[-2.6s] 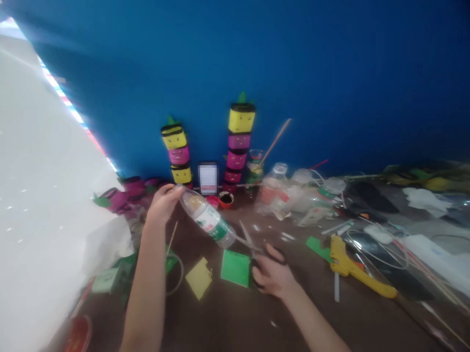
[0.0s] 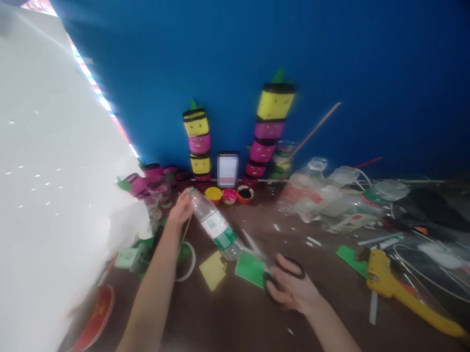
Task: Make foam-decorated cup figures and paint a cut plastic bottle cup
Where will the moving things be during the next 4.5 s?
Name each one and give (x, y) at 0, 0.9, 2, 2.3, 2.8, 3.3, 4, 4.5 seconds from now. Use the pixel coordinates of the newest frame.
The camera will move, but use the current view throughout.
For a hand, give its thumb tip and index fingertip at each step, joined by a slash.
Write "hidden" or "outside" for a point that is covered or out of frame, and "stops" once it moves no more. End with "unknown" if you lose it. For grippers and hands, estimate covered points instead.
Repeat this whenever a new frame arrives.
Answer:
clear plastic water bottle: (214, 224) (229, 236) (233, 210) (229, 207) (228, 202) (229, 205) (244, 217) (235, 209)
black-handled scissors: (272, 266) (259, 259) (276, 263) (277, 264) (275, 263) (272, 263) (285, 255) (293, 242)
green and white bottle label: (219, 230) (232, 240) (234, 214) (231, 212) (229, 213) (231, 211) (245, 226) (236, 218)
left hand: (189, 194)/(192, 190) (205, 196)/(204, 191) (225, 212)/(233, 206) (221, 211)/(227, 203) (222, 212)/(226, 201) (223, 209)/(227, 203) (234, 226)/(237, 211) (229, 218)/(234, 206)
right hand: (271, 253)/(270, 278) (245, 264)/(254, 247) (283, 256)/(266, 277) (284, 253)/(276, 284) (277, 252)/(278, 283) (279, 256)/(268, 286) (281, 252)/(273, 269) (288, 245)/(286, 241)

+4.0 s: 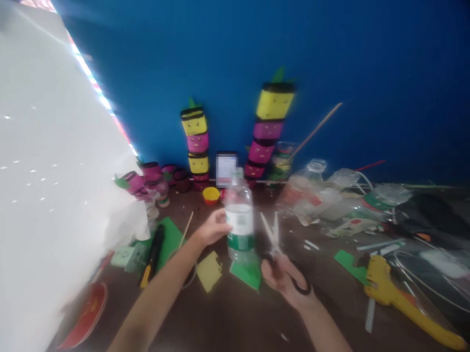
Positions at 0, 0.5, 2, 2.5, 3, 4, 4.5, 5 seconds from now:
clear plastic water bottle: (239, 218) (230, 210) hidden (237, 221) (230, 206) (229, 210) stops
black-handled scissors: (280, 258) (289, 245) stops
black and yellow utility knife: (152, 255) (152, 255) (140, 261) (151, 234) (224, 268) (263, 252) (271, 274) (295, 278)
green and white bottle label: (240, 227) (232, 219) hidden (236, 231) (235, 215) (231, 216) (233, 220) (231, 220)
left hand: (228, 227)/(233, 212) (224, 218)/(230, 206) unknown
right hand: (275, 255)/(267, 272) (284, 248)/(282, 244) (151, 246)/(159, 242) (155, 229)/(164, 226) (248, 278)/(234, 240) (273, 261)/(268, 234) (288, 294)/(278, 262) (302, 285)/(297, 260)

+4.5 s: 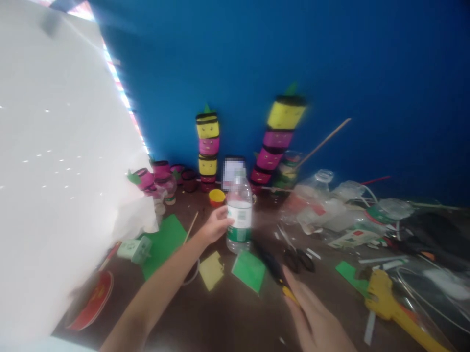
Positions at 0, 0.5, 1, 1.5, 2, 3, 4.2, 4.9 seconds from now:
clear plastic water bottle: (239, 214) (237, 214) (241, 217) (239, 218) (242, 219) (246, 222) (242, 220) (258, 228)
black and yellow utility knife: (277, 272) (299, 278) (278, 240) stops
green and white bottle label: (239, 222) (237, 221) (240, 227) (238, 226) (241, 229) (243, 232) (244, 229) (252, 242)
left hand: (234, 220)/(235, 208) (230, 218)/(235, 207) (232, 224)/(238, 212) (229, 221)/(235, 211) (232, 224)/(238, 213) (236, 228)/(243, 215) (230, 224)/(240, 216) (239, 220)/(247, 220)
right hand: (289, 297)/(281, 265) (303, 289)/(299, 266) (263, 251)/(265, 246) (249, 237)/(252, 245) (253, 246)/(248, 240) (254, 253)/(250, 251) (253, 243)/(252, 237) (258, 259)/(248, 235)

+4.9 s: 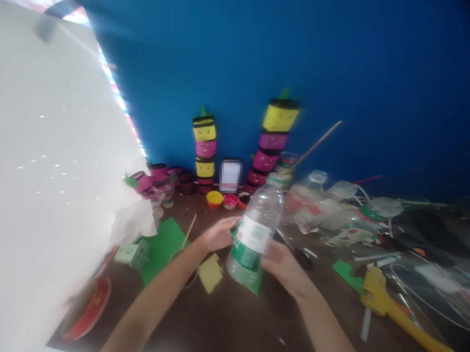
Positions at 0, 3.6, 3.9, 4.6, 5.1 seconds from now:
clear plastic water bottle: (256, 230) hidden hidden (276, 234) (274, 230)
clear plastic ring: (184, 270) (209, 260) (208, 255) stops
crumpled white tissue: (135, 221) (135, 221) (148, 216) (139, 217) (132, 227)
left hand: (237, 221)/(246, 221) (207, 275)/(208, 237) (147, 214)/(138, 205) (129, 212)/(127, 204) (121, 223)/(125, 219)

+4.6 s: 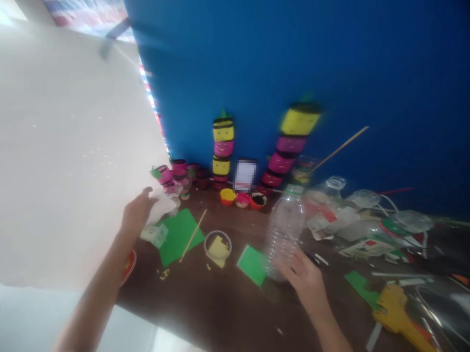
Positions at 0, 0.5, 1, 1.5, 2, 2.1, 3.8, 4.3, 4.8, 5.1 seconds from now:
clear plastic water bottle: (285, 235) (284, 231) (286, 236) (290, 237) (294, 234) (295, 234) (307, 209) (259, 210) (258, 228) (249, 221)
black and yellow utility knife: (294, 265) (294, 265) (294, 265) (294, 265) (294, 265) (294, 265) (294, 265) (297, 264) (298, 268) (305, 273)
yellow foam piece: (218, 250) (218, 250) (218, 250) (220, 251) (208, 248) (208, 248) (208, 228) stops
clear plastic ring: (217, 245) (217, 245) (217, 245) (217, 245) (210, 233) (209, 233) (181, 230) stops
crumpled white tissue: (162, 204) (155, 212) stops
left hand: (154, 199)/(153, 192) (147, 208)/(150, 205) (154, 210)/(149, 212) (219, 260)/(225, 242) (212, 246)/(220, 235) (211, 245)/(218, 234) (305, 236)/(288, 214) (250, 228)/(243, 211) (246, 241)/(247, 215) (231, 230)/(230, 208)

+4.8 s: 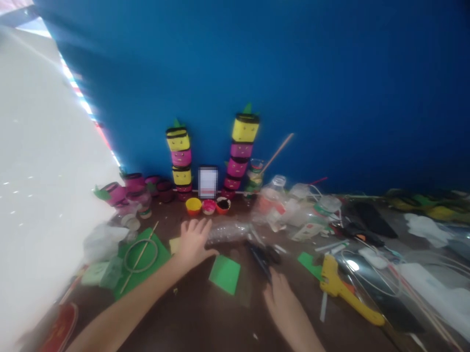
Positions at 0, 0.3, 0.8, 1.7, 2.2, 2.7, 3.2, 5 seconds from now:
clear plastic water bottle: (224, 233) (215, 227) (217, 230) (217, 231) (219, 230) (218, 231) (218, 230) (217, 223)
black and yellow utility knife: (261, 264) (268, 267) (271, 264) (241, 257) (240, 257) (240, 258) (237, 250) hidden
left hand: (214, 250)/(212, 222) (198, 242)/(195, 218) (198, 243)/(197, 226) (201, 250)/(199, 230) (202, 253)/(200, 232) (203, 253)/(200, 233) (203, 252)/(201, 232) (197, 247)/(192, 230)
right hand: (270, 282)/(266, 268) (274, 281)/(270, 268) (275, 278)/(273, 272) (247, 269)/(245, 254) (248, 269)/(243, 249) (249, 270)/(243, 249) (244, 258)/(236, 239) unknown

